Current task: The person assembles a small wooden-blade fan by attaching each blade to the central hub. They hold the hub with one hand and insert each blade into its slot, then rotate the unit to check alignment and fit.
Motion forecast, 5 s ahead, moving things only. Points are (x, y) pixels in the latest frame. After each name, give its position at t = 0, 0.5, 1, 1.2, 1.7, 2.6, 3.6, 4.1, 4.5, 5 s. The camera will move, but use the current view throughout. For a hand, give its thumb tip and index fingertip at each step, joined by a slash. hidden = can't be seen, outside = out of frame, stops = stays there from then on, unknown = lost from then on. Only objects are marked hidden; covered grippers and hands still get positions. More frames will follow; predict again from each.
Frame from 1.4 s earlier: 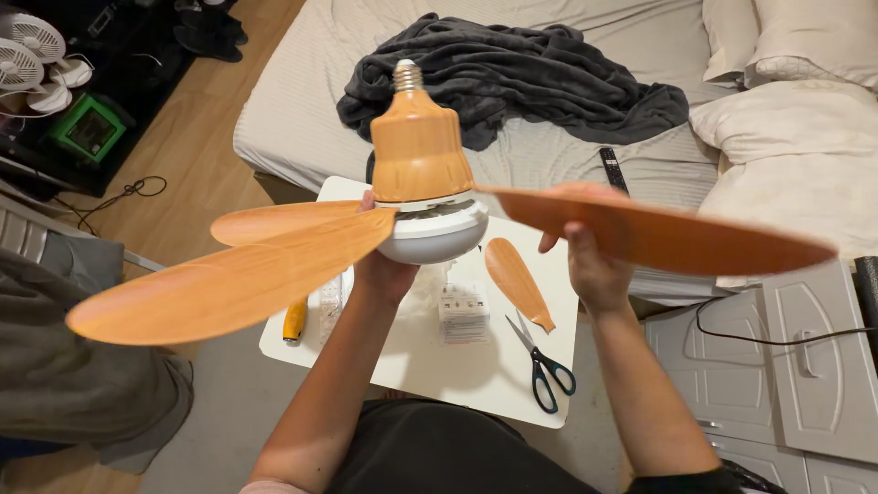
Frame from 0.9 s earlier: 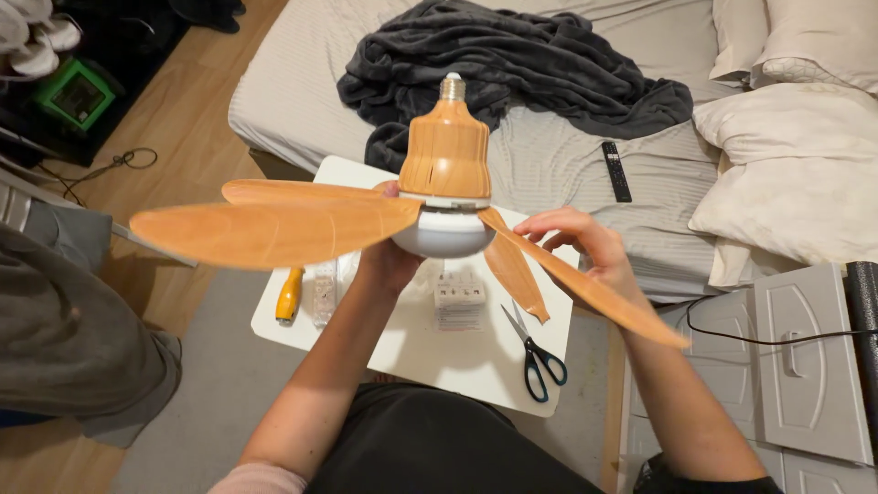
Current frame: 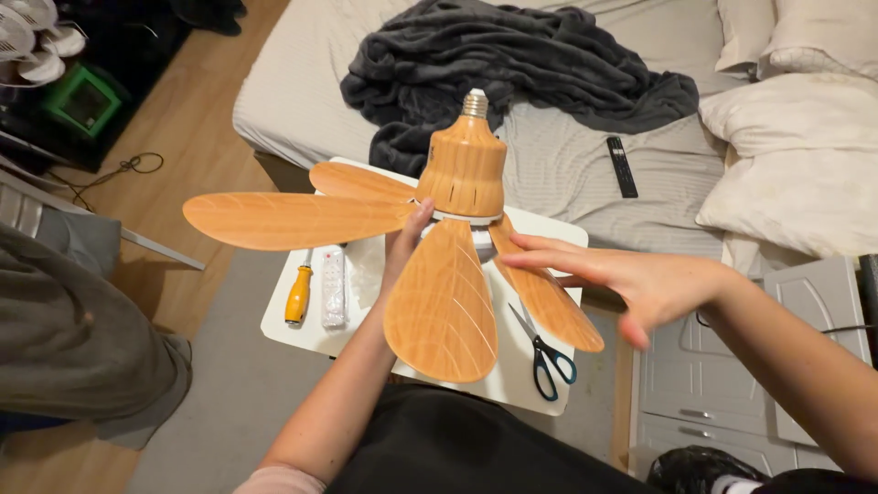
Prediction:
wood-look fan hub with bulb base and attached blades: (461, 189) (469, 195) (449, 177) (434, 176) (438, 163) (447, 162) (442, 151) (459, 169) (467, 178) (471, 182)
wood-look fan blade: (549, 295) (521, 291) (557, 297) (577, 257) (643, 215) (647, 208) (677, 220) (679, 261) (680, 256) (656, 301)
left hand: (429, 197)/(445, 193) (436, 207)/(448, 200) (404, 203)/(420, 201) (384, 207)/(393, 199) (381, 178)/(402, 167) (396, 187)/(405, 182) (387, 187)/(394, 176) (412, 188)/(431, 196) (403, 192)/(414, 195) (391, 208)/(412, 208)
right hand: (648, 343)/(509, 258) (488, 261)/(515, 248) (535, 278)/(510, 223) (575, 268)/(546, 217) (578, 220)/(568, 210) (559, 206)/(547, 199) (573, 214)/(554, 198) (563, 233)/(558, 224) (569, 242)/(566, 235) (544, 266)/(549, 266)

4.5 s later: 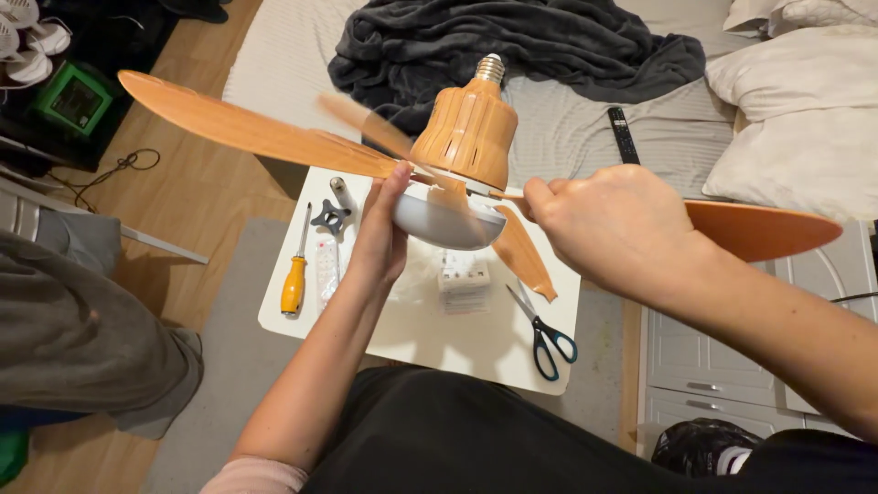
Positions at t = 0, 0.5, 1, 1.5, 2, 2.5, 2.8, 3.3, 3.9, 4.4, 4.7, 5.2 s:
wood-look fan hub with bulb base and attached blades: (462, 156) (466, 160) (446, 178) (445, 193) (446, 200) (442, 186) (436, 200) (425, 205) (423, 198) (426, 200) (428, 194) (475, 166)
wood-look fan blade: (683, 224) (659, 271) (608, 270) (565, 281) (531, 370) (527, 328) (498, 347) (489, 345) (477, 351) (484, 347) (485, 346) (508, 325)
left hand: (397, 174)/(410, 177) (386, 191)/(408, 190) (396, 203)/(419, 213) (391, 216)/(418, 220) (379, 193)/(407, 185) (377, 185)/(409, 174) (386, 176)/(419, 161) (362, 177)/(406, 164) (378, 177)/(400, 168) (377, 175)/(401, 153) (380, 167)/(406, 152) (392, 176)/(406, 146)
right hand: (567, 215)/(564, 209) (542, 241)/(547, 241) (582, 272)/(573, 262) (561, 295)/(544, 268) (503, 286)/(479, 294) (485, 254)/(472, 259) (466, 266)/(452, 276) (454, 265)/(442, 277) (451, 256)/(440, 273) (456, 253)/(445, 271) (461, 252)/(447, 269) (497, 231)/(470, 235)

